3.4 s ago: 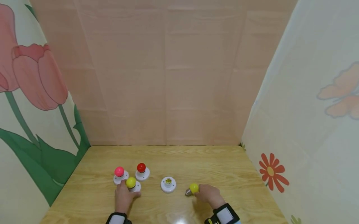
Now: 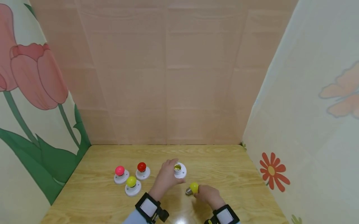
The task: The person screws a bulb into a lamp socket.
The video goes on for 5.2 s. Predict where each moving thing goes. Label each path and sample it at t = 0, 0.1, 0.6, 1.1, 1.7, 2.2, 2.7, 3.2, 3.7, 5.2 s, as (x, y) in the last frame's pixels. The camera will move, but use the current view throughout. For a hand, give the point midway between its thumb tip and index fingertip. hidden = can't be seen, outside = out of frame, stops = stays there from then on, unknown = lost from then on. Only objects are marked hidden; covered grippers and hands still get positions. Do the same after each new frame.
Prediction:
yellow light bulb: (193, 188) (193, 188) (191, 186) (190, 187) (190, 187) (190, 187) (190, 187) (193, 183) (188, 161) (179, 170)
white lamp socket: (179, 170) (180, 174) (179, 175) (178, 176) (179, 178) (180, 179) stops
left hand: (191, 170) (191, 173) (191, 175) (190, 176) (191, 178) (191, 178) (191, 178) (190, 178) (192, 179) (192, 176)
right hand: (207, 195) (207, 195) (202, 180) (198, 186) (199, 187) (199, 187) (198, 187) (201, 181) (194, 160) (186, 168)

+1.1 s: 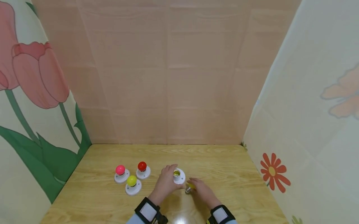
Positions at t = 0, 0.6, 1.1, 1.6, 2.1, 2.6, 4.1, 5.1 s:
yellow light bulb: (191, 187) (190, 187) (190, 187) (190, 187) (194, 183) (189, 161) (180, 170) (180, 170)
right hand: (199, 186) (199, 187) (199, 187) (199, 187) (201, 181) (195, 160) (186, 167) (186, 169)

